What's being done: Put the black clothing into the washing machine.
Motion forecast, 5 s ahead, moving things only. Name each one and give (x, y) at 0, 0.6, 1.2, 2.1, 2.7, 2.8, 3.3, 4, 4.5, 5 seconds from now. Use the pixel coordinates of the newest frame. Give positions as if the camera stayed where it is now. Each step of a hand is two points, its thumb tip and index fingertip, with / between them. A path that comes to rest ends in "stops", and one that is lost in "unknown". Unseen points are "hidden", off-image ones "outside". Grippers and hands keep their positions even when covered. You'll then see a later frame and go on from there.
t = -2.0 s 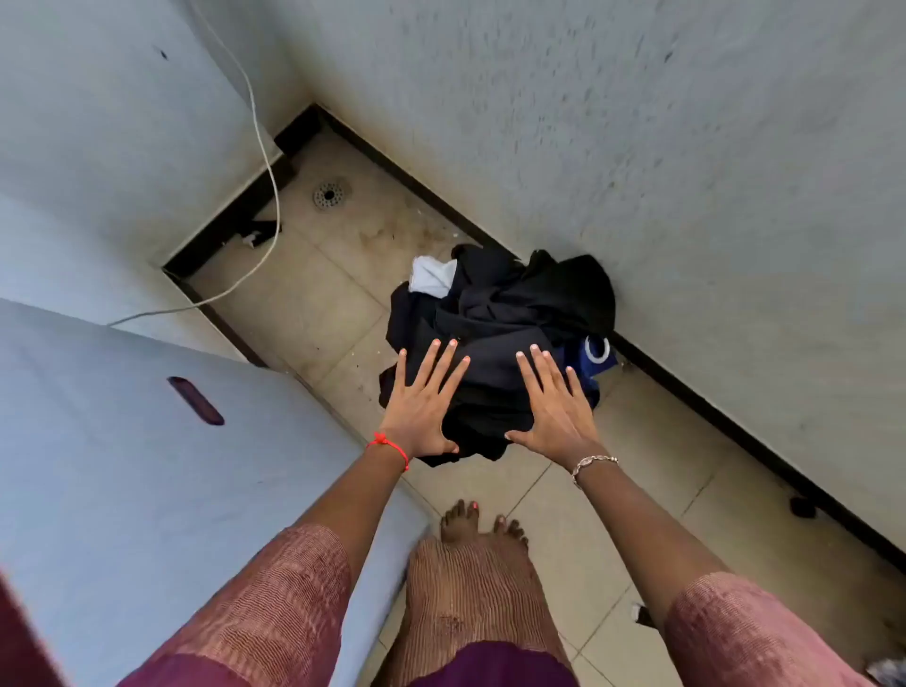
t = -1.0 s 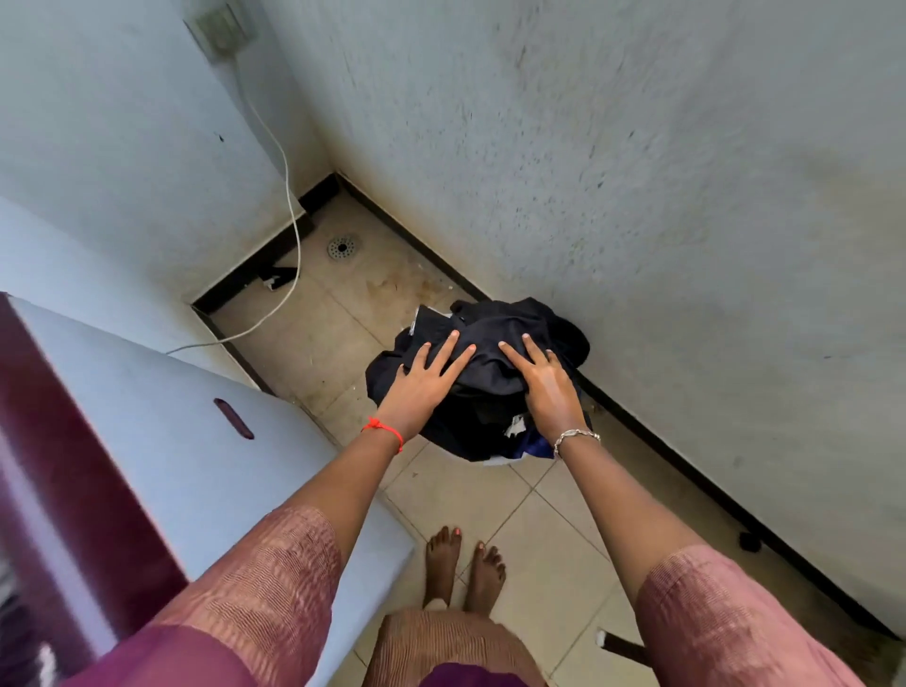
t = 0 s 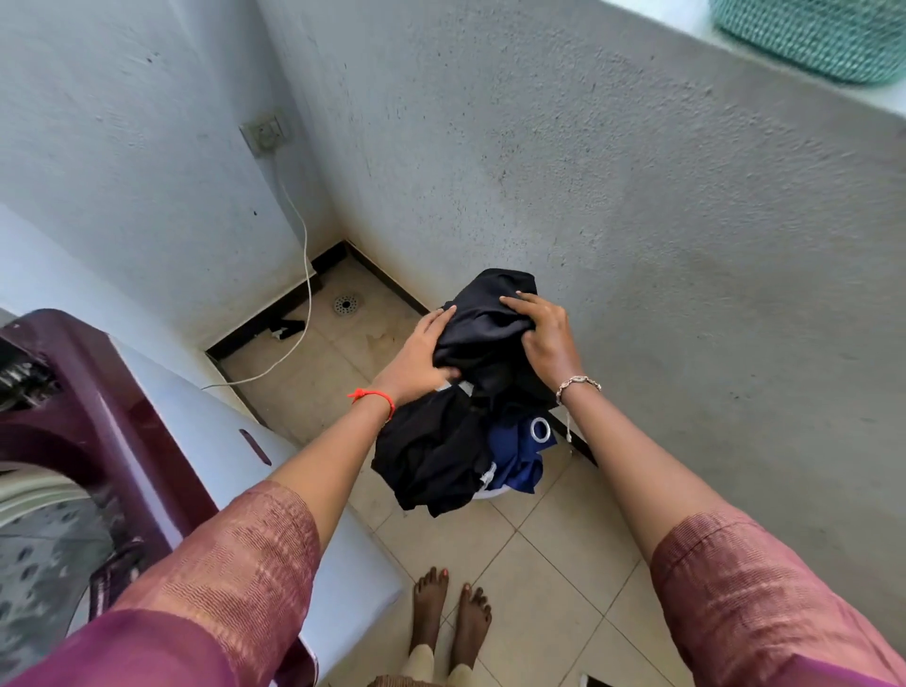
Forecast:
black garment: (488, 326) (481, 309) (410, 277) (367, 294) outside outside outside outside outside outside
left hand: (459, 373)/(453, 307) (428, 297)/(459, 278) (343, 210)/(357, 212) (178, 320)/(216, 285) outside unknown
right hand: (542, 337)/(507, 300) (476, 368)/(525, 265) (450, 369)/(516, 293) (540, 271)/(502, 241) outside unknown

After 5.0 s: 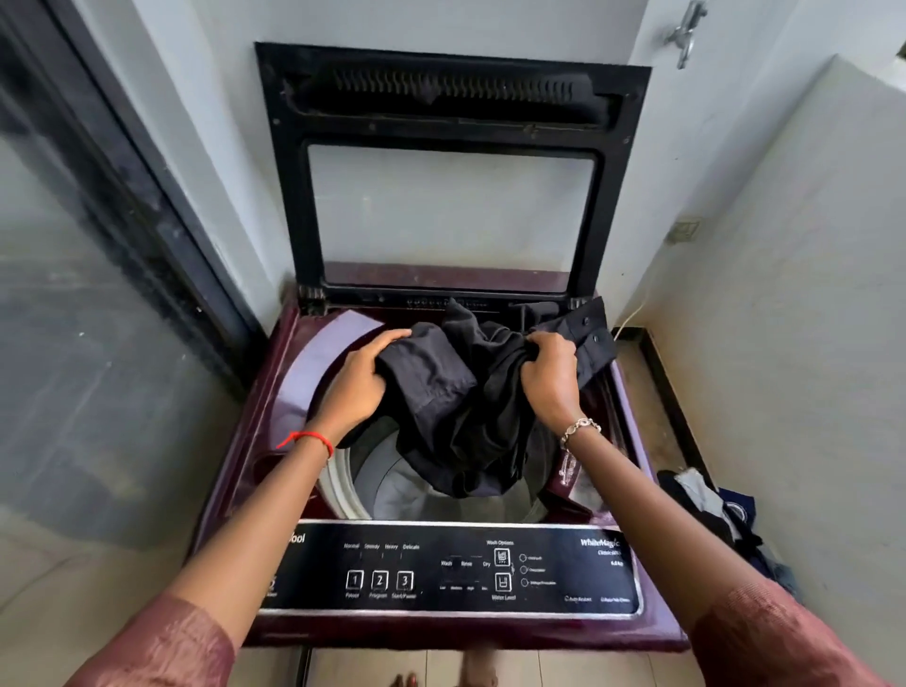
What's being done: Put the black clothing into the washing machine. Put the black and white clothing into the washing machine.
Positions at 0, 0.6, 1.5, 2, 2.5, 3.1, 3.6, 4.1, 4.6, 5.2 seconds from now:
black garment: (467, 397) (440, 457) (437, 450) (470, 472) (470, 472) hidden hidden hidden hidden hidden
black and white garment: (701, 510) (701, 510) (701, 510) (701, 510) (701, 510) (701, 510) (701, 510) (683, 536) (722, 529) (880, 483)
left hand: (374, 369)/(406, 332) (385, 418)/(396, 397) (407, 421)/(395, 401) (447, 421)/(448, 400) (588, 413)/(589, 377) (805, 517)/(812, 472) (725, 576)/(732, 508) (657, 582)/(678, 521) (684, 522)/(707, 506) (825, 440)/(868, 420)
right hand: (545, 365)/(531, 338) (490, 427)/(483, 418) (465, 402)/(475, 403) (474, 415)/(483, 417) (613, 405)/(622, 400) (873, 539)/(892, 532) (777, 613)/(812, 565) (694, 577)/(692, 527) (746, 556)/(729, 528) outside

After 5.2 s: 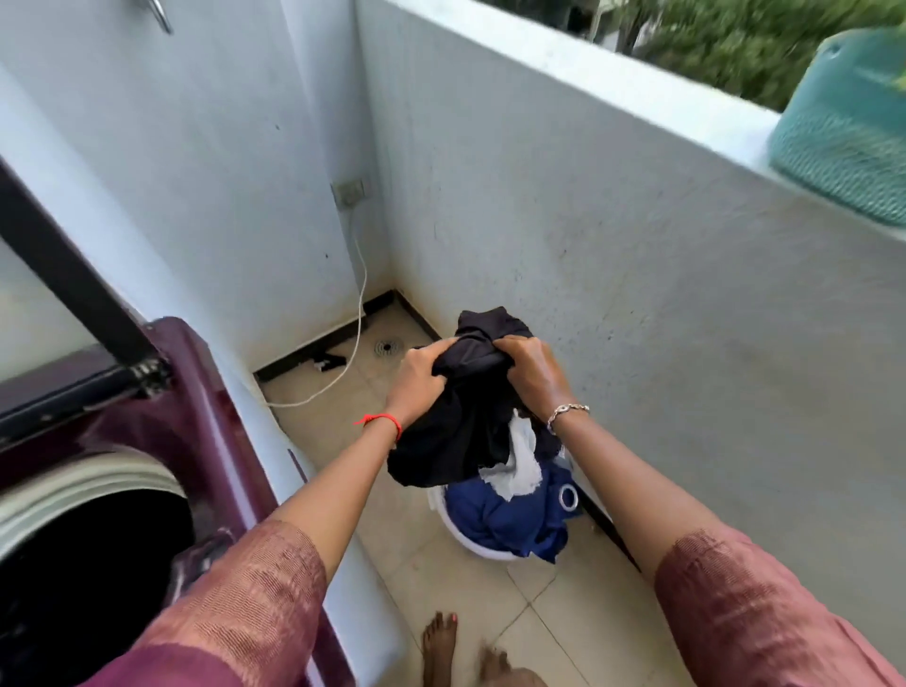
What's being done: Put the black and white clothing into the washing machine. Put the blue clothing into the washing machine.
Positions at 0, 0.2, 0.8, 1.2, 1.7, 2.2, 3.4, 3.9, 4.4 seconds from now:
black and white garment: (467, 404) (454, 393) (78, 457) hidden outside outside outside hidden hidden
left hand: (431, 380)/(457, 341) (415, 343)/(443, 300) outside unknown
right hand: (523, 368)/(497, 349) (521, 336)/(492, 314) (162, 117)/outside unknown

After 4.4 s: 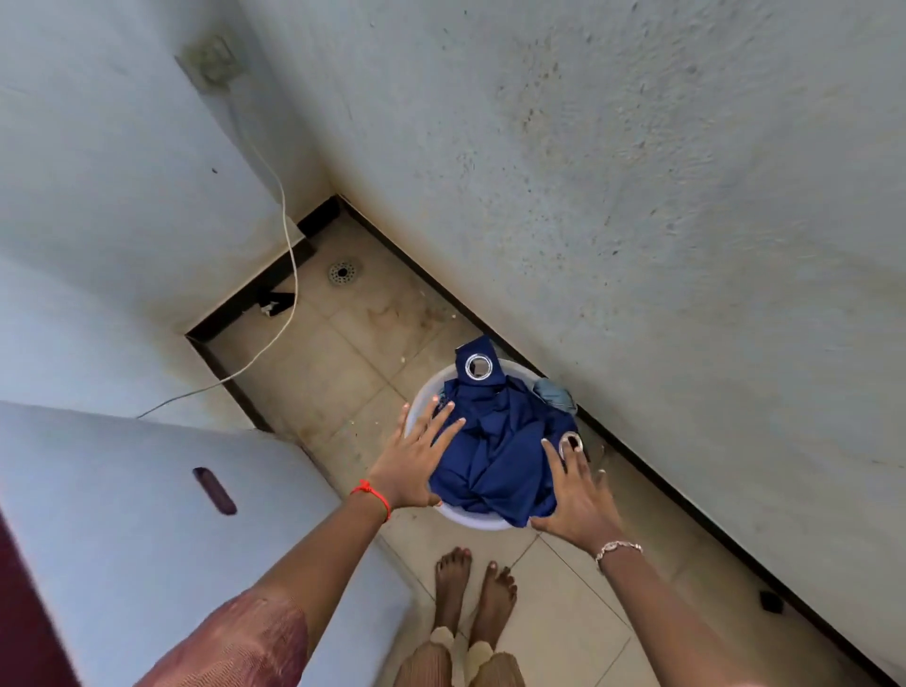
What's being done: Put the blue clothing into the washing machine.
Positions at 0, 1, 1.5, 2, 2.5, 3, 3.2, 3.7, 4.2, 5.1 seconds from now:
blue curtain with metal eyelets: (498, 446) (493, 444) (497, 440) (492, 420) (377, 459) hidden hidden hidden outside outside
left hand: (436, 520)/(447, 428) (448, 446)/(480, 420) (447, 449)/(474, 420) (381, 415)/(442, 364) (160, 457)/(250, 349) unknown
right hand: (524, 514)/(550, 433) (520, 452)/(494, 418) (544, 435)/(503, 406) (574, 398)/(505, 360) (495, 376)/(385, 322) unknown

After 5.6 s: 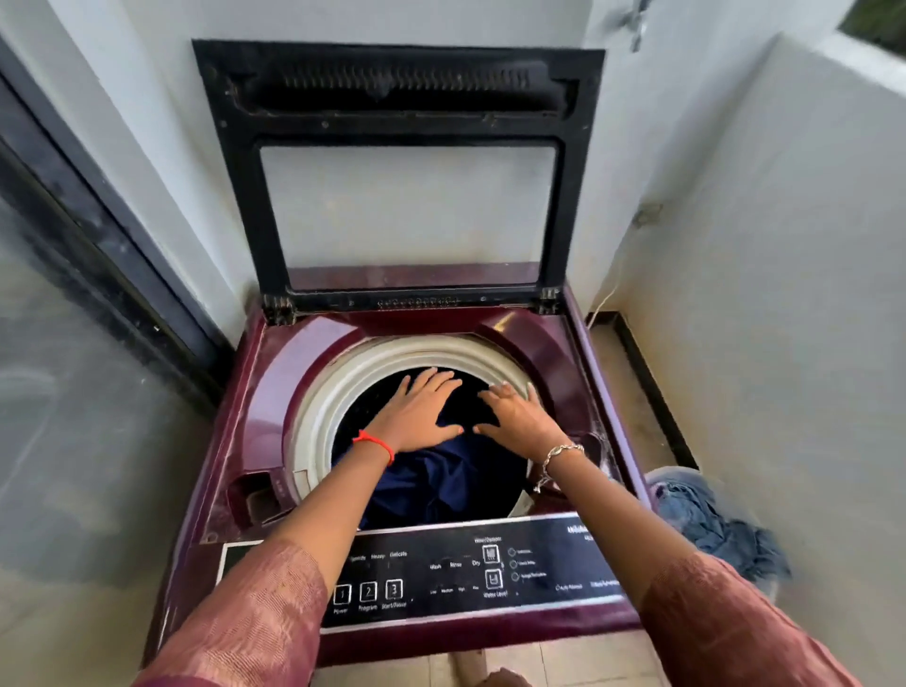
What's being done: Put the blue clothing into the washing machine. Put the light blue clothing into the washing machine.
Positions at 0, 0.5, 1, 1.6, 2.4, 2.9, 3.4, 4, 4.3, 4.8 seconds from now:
light blue denim garment: (715, 527) (715, 527) (715, 527) (715, 527) (682, 525) (703, 521) (791, 476) (855, 378) (830, 313) (587, 248)
left hand: (461, 425)/(459, 374) (658, 452)/(665, 399) (763, 503)/(767, 453) (723, 523)/(731, 485) (655, 522)/(686, 498) (664, 517)/(693, 503) (729, 474)/(770, 456) (778, 371)/(821, 335) (752, 311)/(804, 256) (507, 240)/(558, 147)
right hand: (475, 424)/(479, 386) (682, 457)/(706, 421) (842, 546)/(863, 516) (774, 583)/(787, 540) (696, 553)/(705, 514) (745, 575)/(715, 524) (845, 543)/(806, 481) outside/(868, 364) outside/(864, 274) (717, 240)/(657, 148)

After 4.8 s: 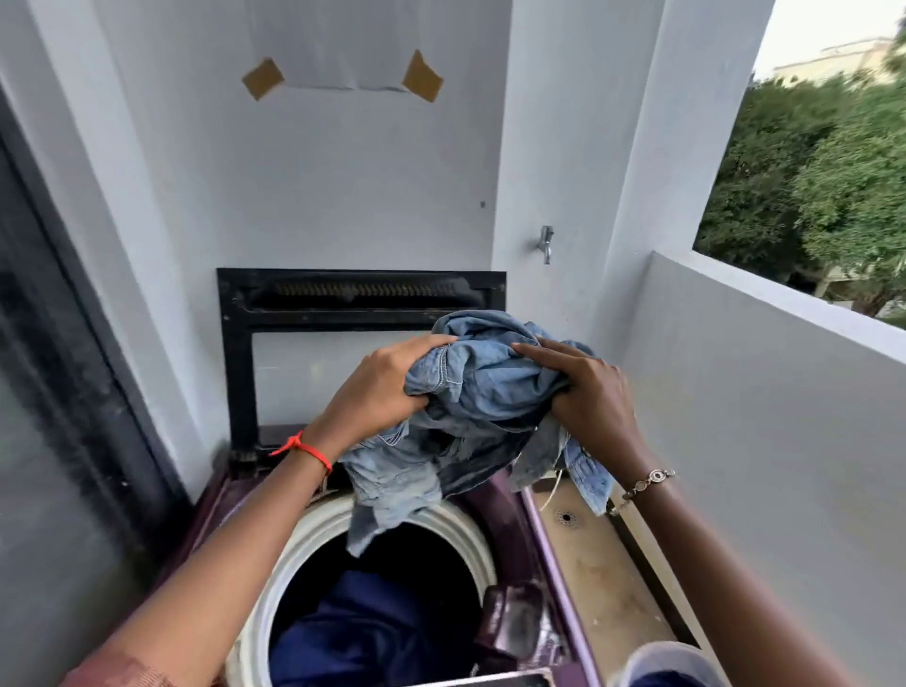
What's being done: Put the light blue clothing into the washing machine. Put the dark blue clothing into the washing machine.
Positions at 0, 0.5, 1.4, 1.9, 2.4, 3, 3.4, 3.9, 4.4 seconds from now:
light blue denim garment: (474, 404) (366, 521) (367, 630) (368, 633) (370, 629) (370, 629) (370, 629) hidden hidden
left hand: (424, 398)/(453, 337) (331, 534)/(346, 479) outside/(363, 610) (322, 682)/(371, 599) (391, 647)/(404, 584) (601, 566)/(607, 519) (726, 645)/(719, 592) outside/(719, 672) outside
right hand: (568, 397)/(513, 339) (439, 514)/(393, 468) (417, 684)/(383, 632) outside/(375, 648) (416, 643)/(396, 609) (614, 560)/(628, 521) (794, 667)/(809, 641) outside outside

